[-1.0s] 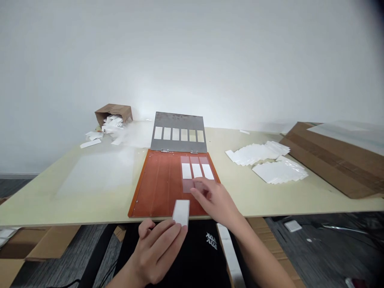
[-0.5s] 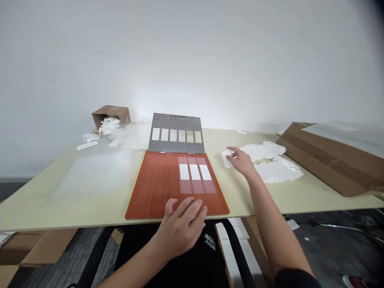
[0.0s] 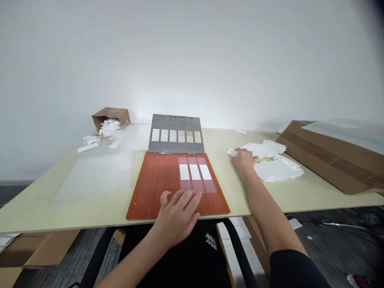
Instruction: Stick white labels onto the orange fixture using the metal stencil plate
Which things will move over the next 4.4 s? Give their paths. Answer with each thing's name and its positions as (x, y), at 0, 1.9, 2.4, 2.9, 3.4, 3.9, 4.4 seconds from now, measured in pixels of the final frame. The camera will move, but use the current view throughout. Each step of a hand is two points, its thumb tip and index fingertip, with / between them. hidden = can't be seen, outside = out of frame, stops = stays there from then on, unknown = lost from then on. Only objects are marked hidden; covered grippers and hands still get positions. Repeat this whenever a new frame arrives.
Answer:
left hand: (197, 210)/(200, 194) (203, 225)/(201, 205) (191, 222)/(193, 203) (189, 213)/(187, 205) (196, 214)/(191, 200) (199, 204)/(190, 186) (199, 194)/(187, 181)

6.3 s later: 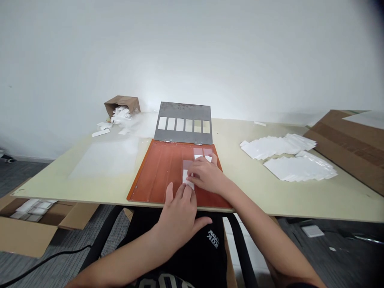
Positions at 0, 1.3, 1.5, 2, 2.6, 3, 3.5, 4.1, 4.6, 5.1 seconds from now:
left hand: (211, 215)/(195, 191) (209, 225)/(195, 196) (208, 222)/(195, 195) (207, 222)/(195, 193) (202, 222)/(195, 193) stops
right hand: (188, 177)/(192, 179) (191, 177)/(192, 182) (191, 178)/(192, 181) (191, 177)/(191, 180) (196, 170)/(188, 168) (193, 173)/(187, 165) (190, 177)/(189, 182) (191, 179)/(189, 185) (192, 180)/(189, 185) (194, 183)/(189, 188)

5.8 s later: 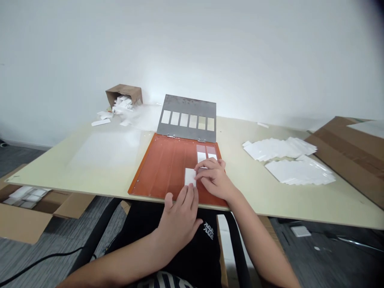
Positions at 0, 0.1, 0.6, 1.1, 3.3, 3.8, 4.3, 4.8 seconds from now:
white label with clear film: (190, 177) (190, 177) (190, 177) (189, 177) (243, 152) stops
right hand: (203, 178)/(197, 186) (203, 176)/(196, 183) (195, 172)/(194, 171) (192, 174)/(195, 172) (247, 143)/(246, 144) (246, 143)/(245, 144) (245, 144)/(248, 141) (245, 152)/(250, 154)

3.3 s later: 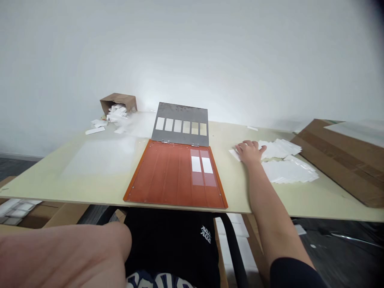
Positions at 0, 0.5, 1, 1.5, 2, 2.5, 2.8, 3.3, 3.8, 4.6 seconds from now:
white label with clear film: (235, 154) (233, 153) (235, 153) (235, 153) (230, 153) (229, 152) (229, 153) (235, 151) (242, 150) hidden
right hand: (238, 146)/(237, 147) (237, 145)/(236, 146) (237, 147)/(239, 144) (237, 155)/(241, 156) (231, 156)/(235, 156) (230, 157)/(233, 158) (230, 157)/(233, 157) (236, 158)/(241, 152) (243, 156)/(251, 150) (199, 158)/(199, 157)

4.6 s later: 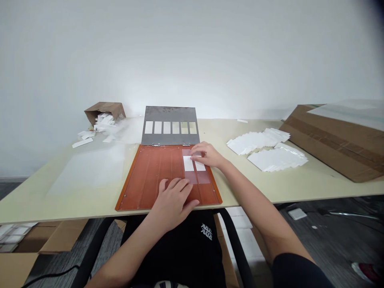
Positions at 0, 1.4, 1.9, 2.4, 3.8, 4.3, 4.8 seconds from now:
left hand: (196, 200)/(193, 188) (198, 200)/(193, 188) (199, 199)/(192, 188) (199, 193)/(193, 180) (200, 183)/(190, 168) (201, 183)/(190, 169) (203, 188)/(191, 173)
right hand: (190, 158)/(190, 157) (189, 174)/(190, 162) (189, 173)/(190, 163) (189, 162)/(190, 164) (189, 163)/(190, 164) stops

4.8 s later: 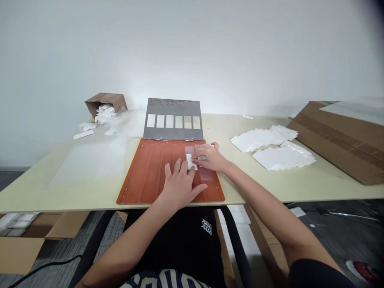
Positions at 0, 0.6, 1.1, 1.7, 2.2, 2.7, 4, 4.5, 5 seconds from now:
white label with clear film: (191, 162) (193, 177) stops
left hand: (205, 184)/(194, 168) (213, 218)/(201, 189) (217, 221)/(203, 190) (214, 213)/(202, 190) (215, 214)/(201, 190) (216, 215)/(202, 190) (211, 212)/(202, 191) stops
right hand: (192, 161)/(193, 162) (196, 177)/(195, 180) (196, 176)/(196, 180) (196, 176)/(195, 177) (197, 174)/(197, 178) (198, 174)/(197, 177) (197, 173)/(194, 171) (198, 169)/(192, 164) (196, 172)/(195, 176)

